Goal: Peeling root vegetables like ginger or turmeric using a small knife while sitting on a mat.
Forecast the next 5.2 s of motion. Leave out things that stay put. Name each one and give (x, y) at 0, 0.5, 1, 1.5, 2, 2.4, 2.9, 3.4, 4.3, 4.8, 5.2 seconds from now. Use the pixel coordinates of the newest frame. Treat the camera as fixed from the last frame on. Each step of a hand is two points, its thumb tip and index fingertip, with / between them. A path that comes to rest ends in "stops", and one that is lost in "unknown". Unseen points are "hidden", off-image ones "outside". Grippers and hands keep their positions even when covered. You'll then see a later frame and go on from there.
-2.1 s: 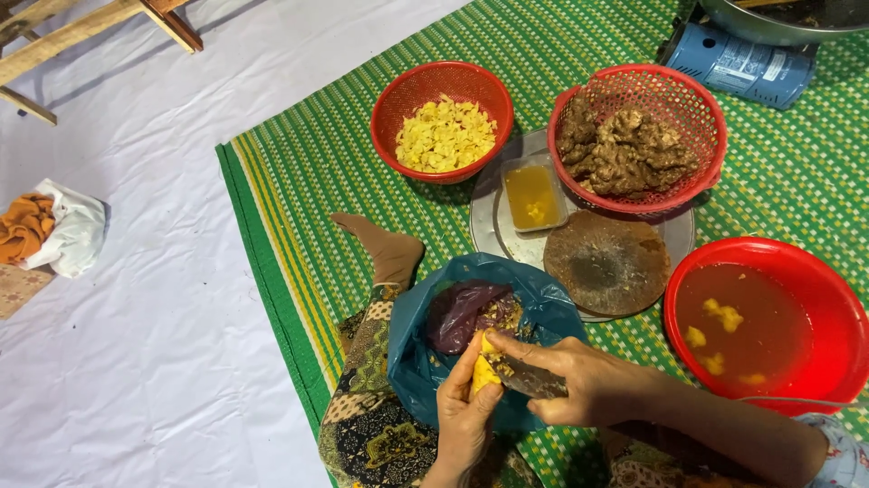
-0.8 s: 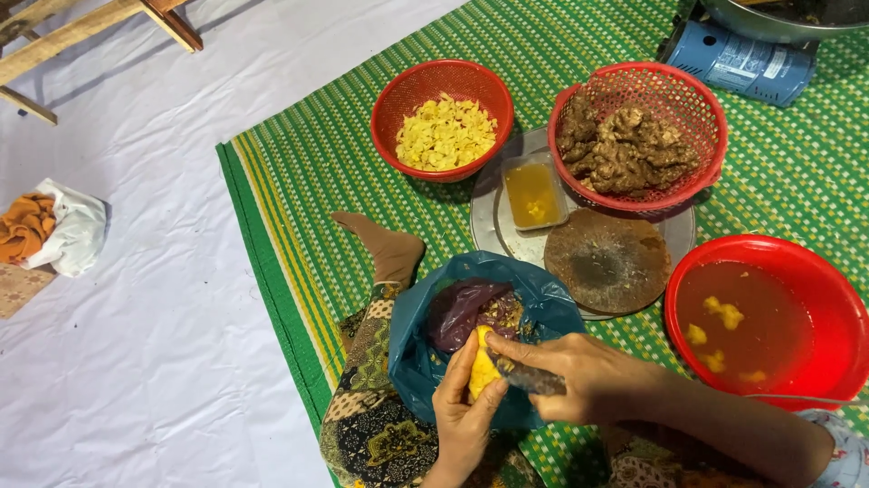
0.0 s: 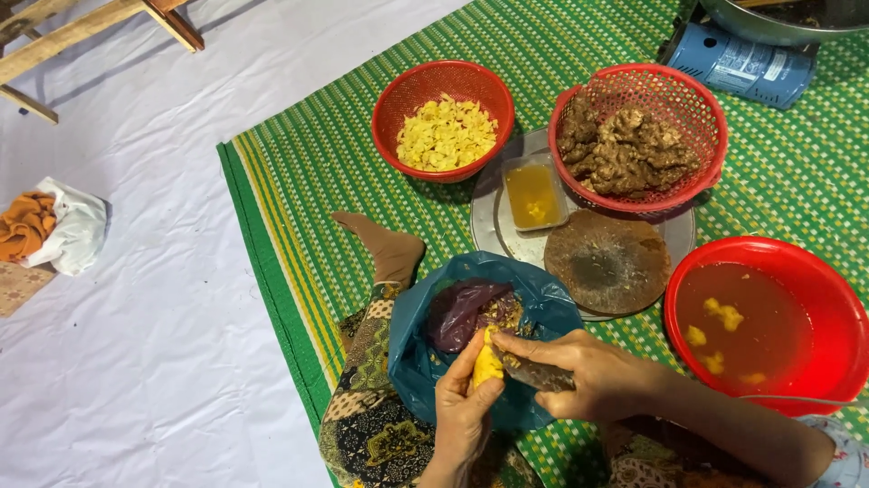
peeled yellow ginger piece: (487, 359) (486, 354) (480, 349) (477, 348) (480, 340) (479, 345) (484, 341) (478, 343) (484, 342) (485, 338) (484, 346)
left hand: (504, 386)/(484, 336) (499, 382)/(481, 332) (497, 375)/(477, 326) (492, 372)/(473, 326) (494, 371)/(476, 317) (493, 373)/(471, 322) (494, 373)/(481, 319) (490, 376)/(476, 320) (485, 372)/(490, 323) (482, 366)/(488, 320) (481, 370)/(491, 328)
right hand: (554, 398)/(496, 338) (553, 396)/(493, 343) (545, 407)/(483, 352) (552, 400)/(488, 343) (545, 410)/(482, 344) (542, 409)/(488, 355) (548, 412)/(485, 351) (539, 413)/(480, 355) (549, 418)/(482, 358) (548, 407)/(487, 348) (550, 397)/(490, 348)

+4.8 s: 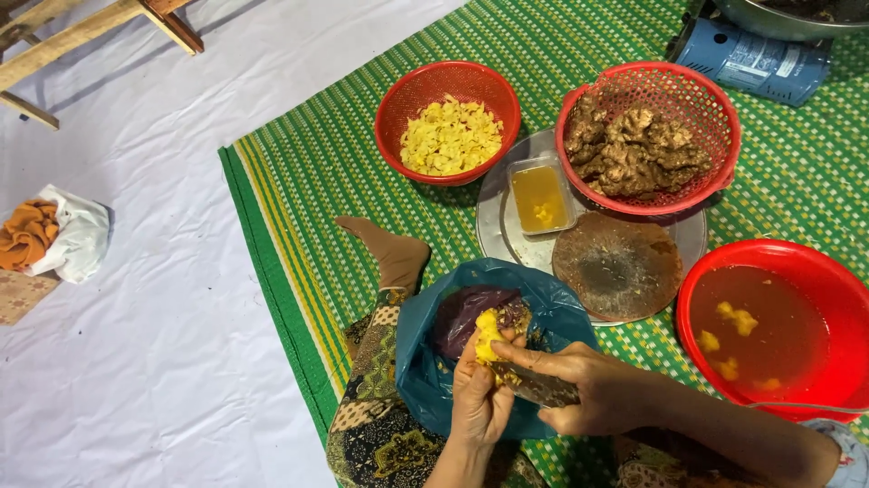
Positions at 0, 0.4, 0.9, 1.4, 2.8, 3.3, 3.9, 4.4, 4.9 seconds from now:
peeled yellow ginger piece: (489, 342) (488, 350) (484, 348) (484, 352) (505, 388) (495, 369) (492, 366) (499, 377) (493, 377)
dark-bladed knife: (546, 388) (549, 381) (544, 390) (540, 389) (548, 392) (552, 396) (548, 401) (568, 381) (550, 394)
left hand: (486, 371)/(491, 323) (485, 375)/(494, 331) (504, 382)/(483, 332) (498, 388)/(488, 335) (515, 415)/(500, 354) (499, 395)/(496, 346) (505, 398)/(498, 344) (499, 394)/(499, 347) (498, 394)/(497, 352)
right hand: (554, 413)/(491, 354) (555, 404)/(494, 354) (556, 419)/(488, 351) (551, 420)/(495, 325) (565, 416)/(501, 354) (563, 428)/(497, 354) (560, 435)/(489, 369) (579, 410)/(513, 347) (563, 427)/(496, 349)

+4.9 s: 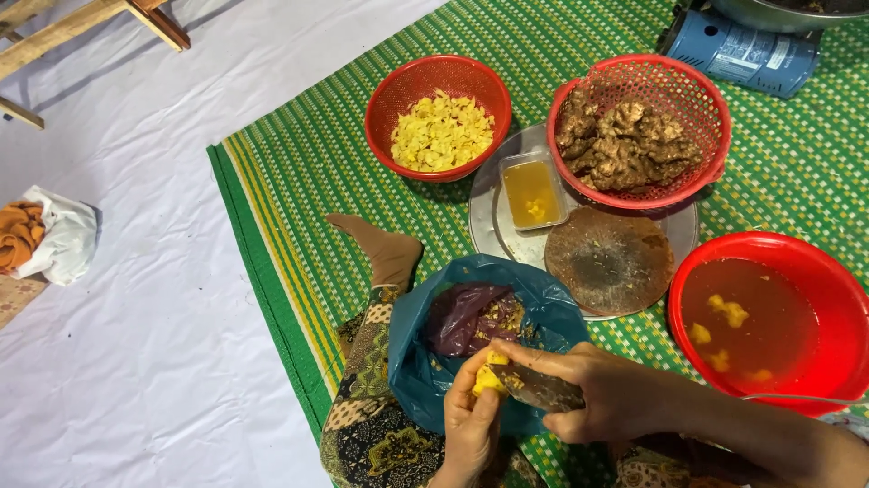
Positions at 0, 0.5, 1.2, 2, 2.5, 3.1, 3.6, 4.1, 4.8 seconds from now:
dark-bladed knife: (546, 390) (561, 378) (554, 384) (546, 391) (564, 377) (558, 373) (545, 389) (546, 388) (546, 395)
left hand: (495, 391)/(493, 350) (491, 397)/(494, 354) (505, 402)/(493, 356) (512, 405)/(495, 360) (479, 382)/(500, 350) (479, 363)/(503, 338) (471, 350)/(494, 329) (474, 362)/(499, 345) (474, 362)/(510, 349)
right hand: (559, 424)/(492, 347) (571, 410)/(502, 342) (567, 419)/(499, 343) (559, 426)/(487, 346) (577, 410)/(506, 353) (569, 405)/(504, 349) (558, 421)/(509, 321) (555, 422)/(503, 332) (566, 428)/(499, 335)

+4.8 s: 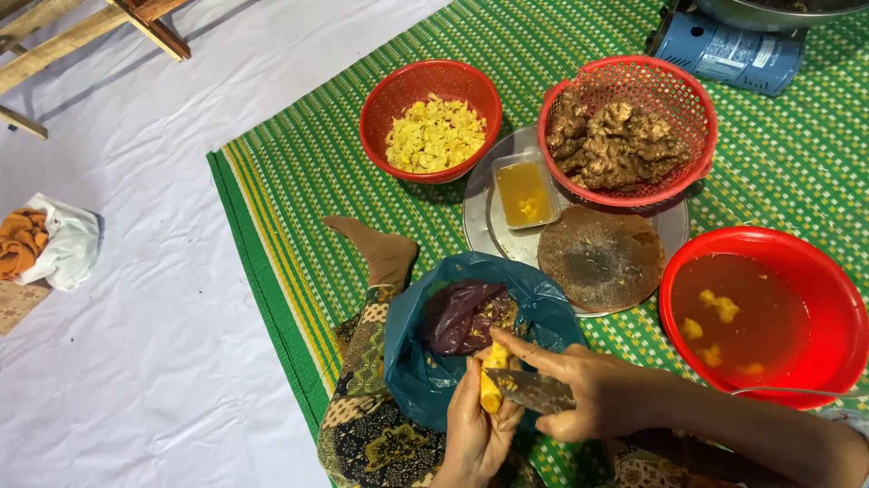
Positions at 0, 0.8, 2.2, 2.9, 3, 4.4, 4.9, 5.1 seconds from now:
peeled yellow ginger piece: (492, 377) (487, 350) hidden hidden hidden (702, 350) stops
dark-bladed knife: (539, 392) (531, 381) (768, 382) (685, 365) (676, 364) (601, 366) stops
purple plastic bag with peelings: (464, 314) (464, 314) (464, 314) (464, 314) (464, 314) (462, 327) (481, 326) (481, 326)
left hand: (470, 361)/(505, 348) (493, 363)/(478, 336) (718, 350)/(705, 364) (512, 348)/(497, 324) (501, 343)/(493, 325) (506, 361)/(498, 328) (517, 408)/(520, 400) (491, 382)/(491, 369)
right hand: (559, 424)/(493, 332) (544, 403)/(500, 364) (766, 416)/(687, 321) (674, 404)/(629, 319) (662, 402)/(617, 320) (604, 395)/(560, 337) stops

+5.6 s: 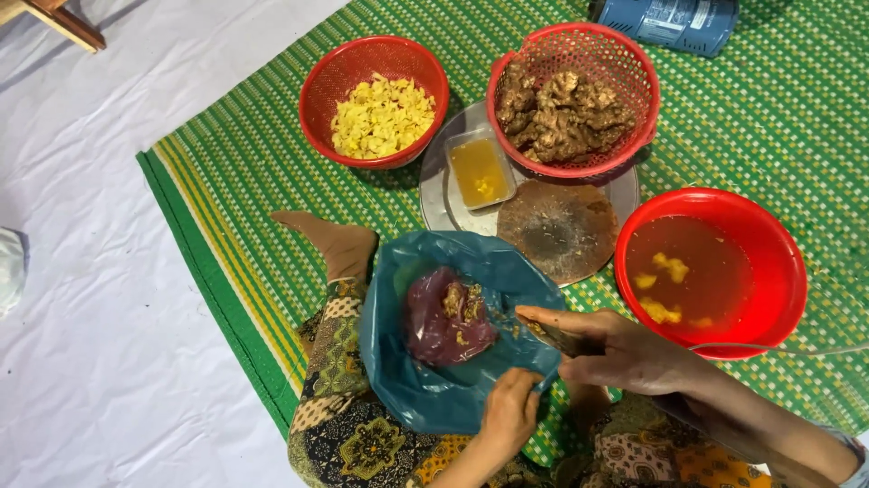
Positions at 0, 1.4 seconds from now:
dark-bladed knife: (563, 339) (513, 340)
left hand: (533, 395)/(540, 381) (473, 307)/(467, 293)
right hand: (565, 369)/(520, 315) (505, 358)/(468, 328)

